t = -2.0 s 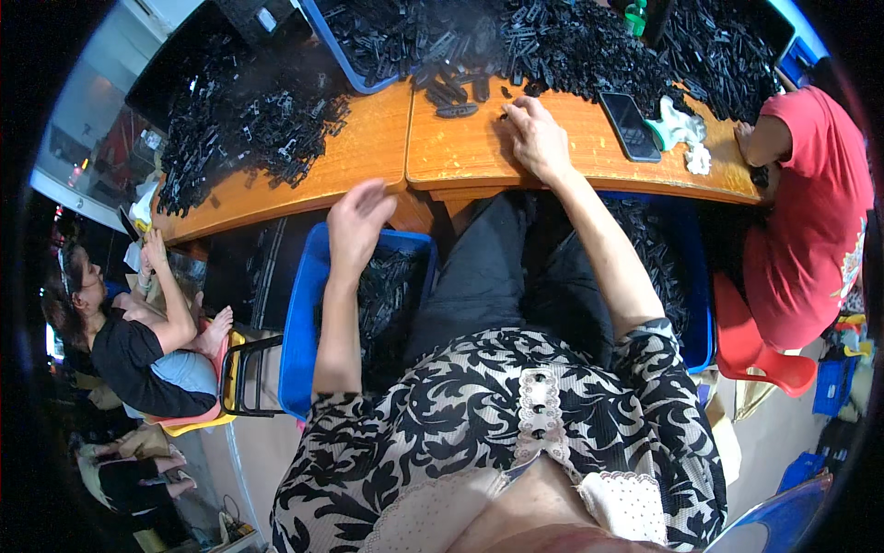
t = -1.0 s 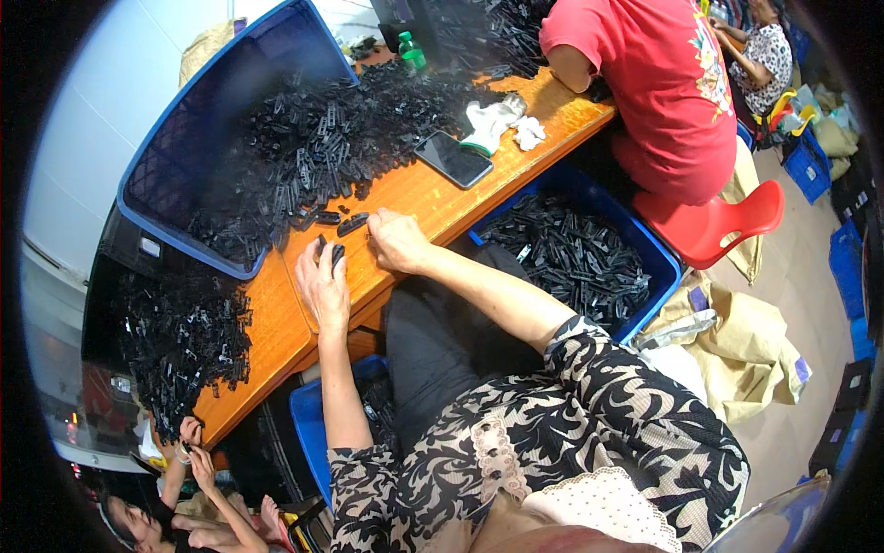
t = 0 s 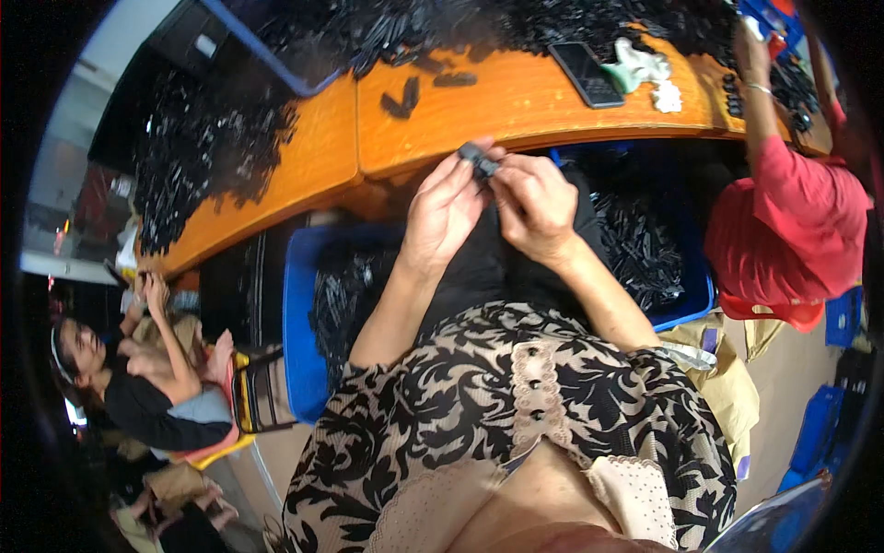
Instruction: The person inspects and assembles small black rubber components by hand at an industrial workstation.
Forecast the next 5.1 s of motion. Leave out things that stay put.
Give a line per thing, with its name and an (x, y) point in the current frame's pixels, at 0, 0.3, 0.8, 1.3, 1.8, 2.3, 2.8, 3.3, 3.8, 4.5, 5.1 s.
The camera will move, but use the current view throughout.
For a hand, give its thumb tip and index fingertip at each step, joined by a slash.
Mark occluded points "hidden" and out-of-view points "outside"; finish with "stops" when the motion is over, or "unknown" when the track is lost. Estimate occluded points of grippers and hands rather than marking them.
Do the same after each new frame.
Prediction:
black plastic clip: (478, 160) (473, 166) (470, 168) (364, 132) (385, 155) (410, 183) (427, 199) (410, 198) (421, 193) (431, 182) hidden
black plastic clip: (410, 94) (410, 94) (410, 94) (410, 94) (401, 114) (438, 162) (468, 171) (467, 188) (459, 218) (471, 174) hidden
black plastic clip: hidden hidden hidden (407, 87) (407, 87) (407, 87) (407, 87) (407, 87) (407, 87) (407, 87) (426, 90)
left hand: (462, 162)/(484, 141) (455, 171)/(478, 146) (457, 173)/(477, 151) (390, 125)/(386, 117) (393, 127)/(384, 111) (437, 182)/(437, 166) (463, 205)/(460, 185) (433, 188)/(447, 179) (444, 198)/(459, 201) (454, 186)/(456, 173) (421, 97)/(421, 77)
right hand: (497, 181)/(503, 173) (497, 188)/(500, 181) (492, 192)/(489, 181) (480, 115)/(467, 96) (489, 86)/(497, 82) (512, 133)/(507, 128) (473, 200)/(468, 187) (478, 189)/(476, 182) (482, 212)/(466, 209) (467, 163)/(464, 150) (520, 73)/(516, 60)

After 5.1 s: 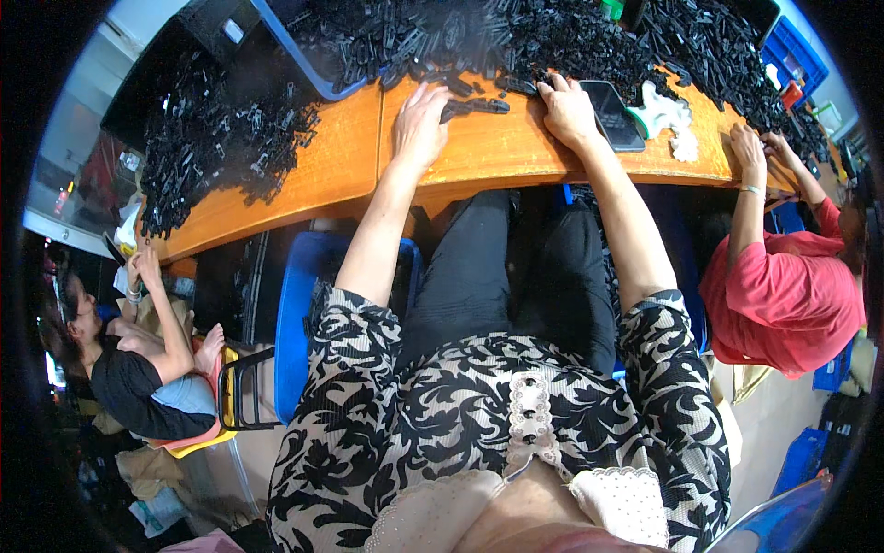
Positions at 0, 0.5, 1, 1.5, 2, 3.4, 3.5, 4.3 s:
black plastic clip: (486, 106) (449, 152) (461, 194) (479, 193) (466, 241) hidden hidden hidden
black plastic clip: (453, 109) (423, 173) (433, 216) (447, 219) (442, 219) hidden hidden hidden
black plastic clip: hidden (485, 107) (485, 107) (485, 107) (485, 107) (485, 107) (485, 107) (482, 195)
left hand: (446, 115)/(448, 95) (446, 160)/(447, 147) (451, 195)/(465, 179) (467, 204)/(480, 184) (468, 210)/(476, 210) (449, 145)/(439, 125) (461, 121)/(452, 100) (481, 203)/(483, 177)
right hand: (546, 102)/(543, 88) (547, 134)/(546, 126) (509, 170)/(512, 162) (498, 216)/(497, 205) (505, 235)/(493, 228) (574, 124)/(575, 117) (573, 124)/(574, 119) (516, 201)/(514, 187)

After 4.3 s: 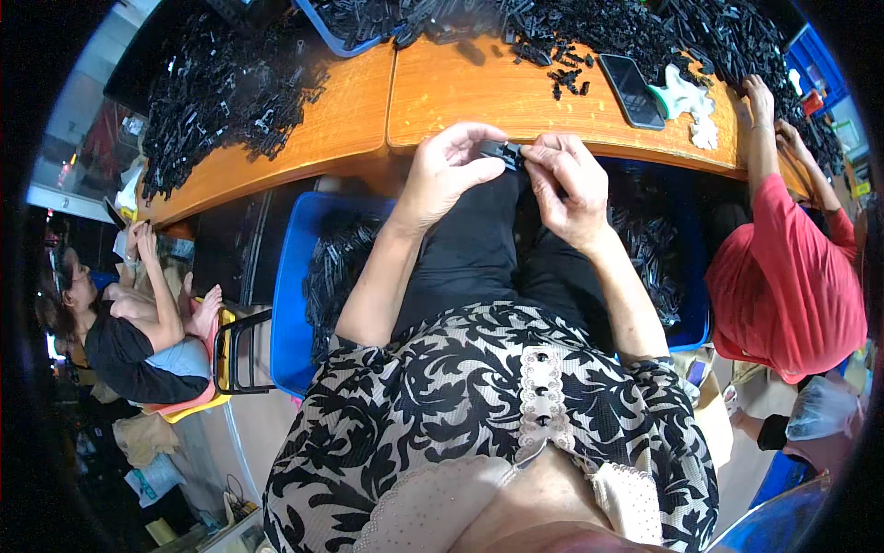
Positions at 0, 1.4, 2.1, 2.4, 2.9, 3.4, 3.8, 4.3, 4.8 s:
black plastic clip: (500, 152) (449, 54) (440, 82) (464, 126) (497, 171) (491, 169) (491, 165) (491, 172) (438, 67)
black plastic clip: hidden (478, 46) (466, 80) (475, 140) (526, 154) (523, 158) (496, 199) (502, 195) (453, 62)
left hand: (497, 164)/(500, 137) (464, 51)/(454, 46) (460, 87)/(448, 84) (469, 128)/(476, 114) (511, 167)/(522, 132) (507, 158)/(521, 140) (505, 170)/(514, 174) (505, 166)/(513, 179) (463, 69)/(450, 54)
right hand: (534, 163)/(534, 148) (572, 111)/(575, 93) (560, 102)/(567, 100) (564, 116)/(568, 115) (546, 174)/(554, 161) (550, 178)/(555, 159) (540, 197)/(529, 188) (544, 175)/(534, 161) (562, 93)/(572, 94)

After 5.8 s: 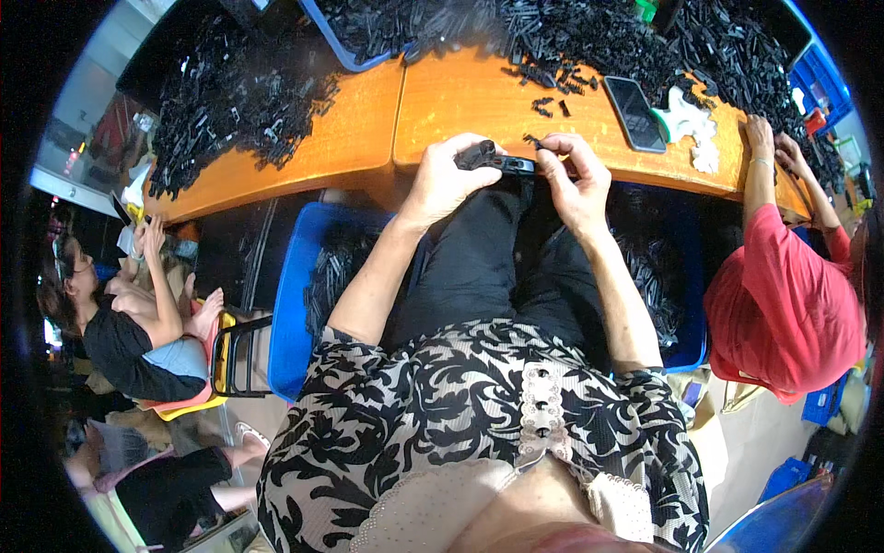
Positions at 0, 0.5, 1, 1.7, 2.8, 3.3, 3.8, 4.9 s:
black plastic clip: (468, 159) (456, 185) (449, 190) hidden hidden hidden hidden hidden
black plastic clip: (481, 151) (468, 177) (461, 183) hidden hidden hidden hidden hidden
black plastic clip: (511, 165) (497, 188) (487, 188) (359, 244) hidden hidden hidden hidden
black plastic clip: hidden hidden hidden hidden hidden hidden (454, 134) (484, 186)
left hand: (497, 173)/(494, 151) (486, 192)/(487, 161) (480, 196)/(484, 168) (374, 249)/(362, 224) (472, 34)/(449, 17) (464, 78)/(461, 63) (457, 137)/(451, 119) (476, 195)/(485, 181)
right hand: (546, 153)/(547, 146) (520, 205)/(524, 198) (509, 215)/(508, 200) (535, 162)/(538, 144) (571, 124)/(576, 123) (569, 123)/(574, 120) (576, 122)/(580, 117) (493, 228)/(491, 211)

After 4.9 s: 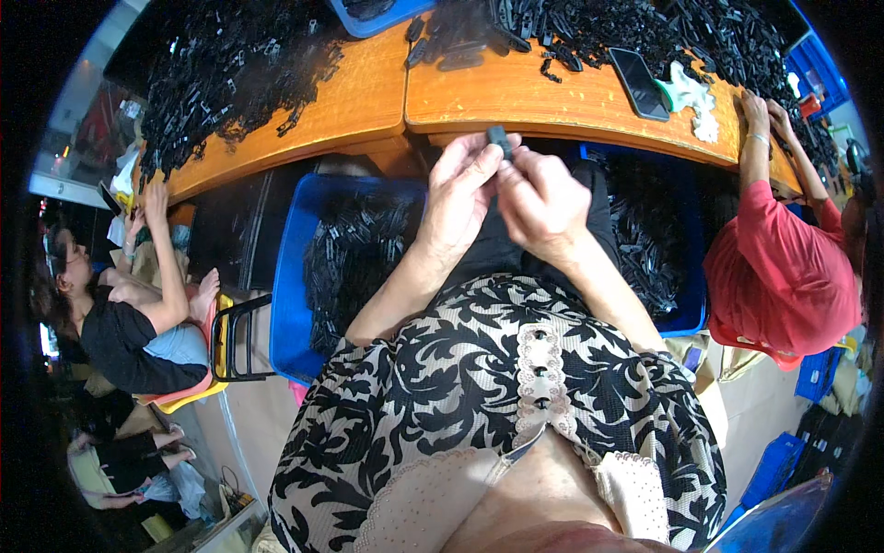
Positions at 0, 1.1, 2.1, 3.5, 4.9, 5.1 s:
black plastic clip: (499, 142) (450, 109) (468, 163) hidden (453, 139) (430, 151)
black plastic clip: (460, 62) (482, 108) (498, 157) hidden (468, 140) (446, 155)
black plastic clip: (466, 48) (466, 48) (466, 48) (469, 60) (493, 128) (466, 142)
left hand: (491, 152)/(498, 139) (471, 117)/(468, 101) (492, 172)/(493, 141) (456, 64)/(458, 54) (490, 141)/(494, 115) (463, 150)/(467, 135)
right hand: (509, 184)/(508, 166) (557, 96)/(565, 89) (518, 182)/(520, 168) (582, 91)/(587, 85) (510, 173)/(504, 149) (485, 198)/(473, 163)

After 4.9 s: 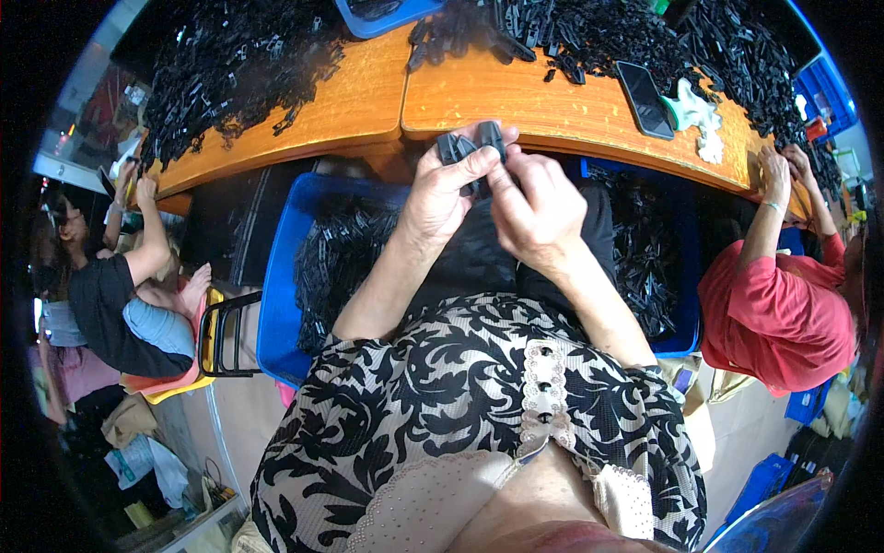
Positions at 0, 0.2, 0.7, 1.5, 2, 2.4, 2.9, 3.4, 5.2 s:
black plastic clip: (449, 149) (425, 160) hidden hidden hidden hidden hidden hidden hidden
black plastic clip: (464, 152) (440, 165) hidden hidden hidden hidden hidden hidden hidden
black plastic clip: (490, 141) (462, 154) hidden hidden hidden hidden hidden hidden hidden
black plastic clip: hidden hidden (522, 52) (536, 49) (506, 154) (501, 150) (478, 191) (476, 194) (466, 154)
left hand: (487, 154)/(493, 126) (459, 161)/(464, 146) (416, 124)/(411, 108) (538, 55)/(536, 41) (498, 161)/(503, 123) (490, 163)/(505, 131) (482, 154)/(501, 166) (487, 165)/(501, 183) (485, 156)/(498, 132)
right hand: (505, 188)/(500, 163) (479, 213)/(468, 175) (597, 86)/(600, 70) (581, 86)/(596, 87) (540, 150)/(544, 141) (518, 174)/(524, 165) (511, 189)/(502, 184) (520, 198)/(502, 186) (516, 168)/(518, 158)

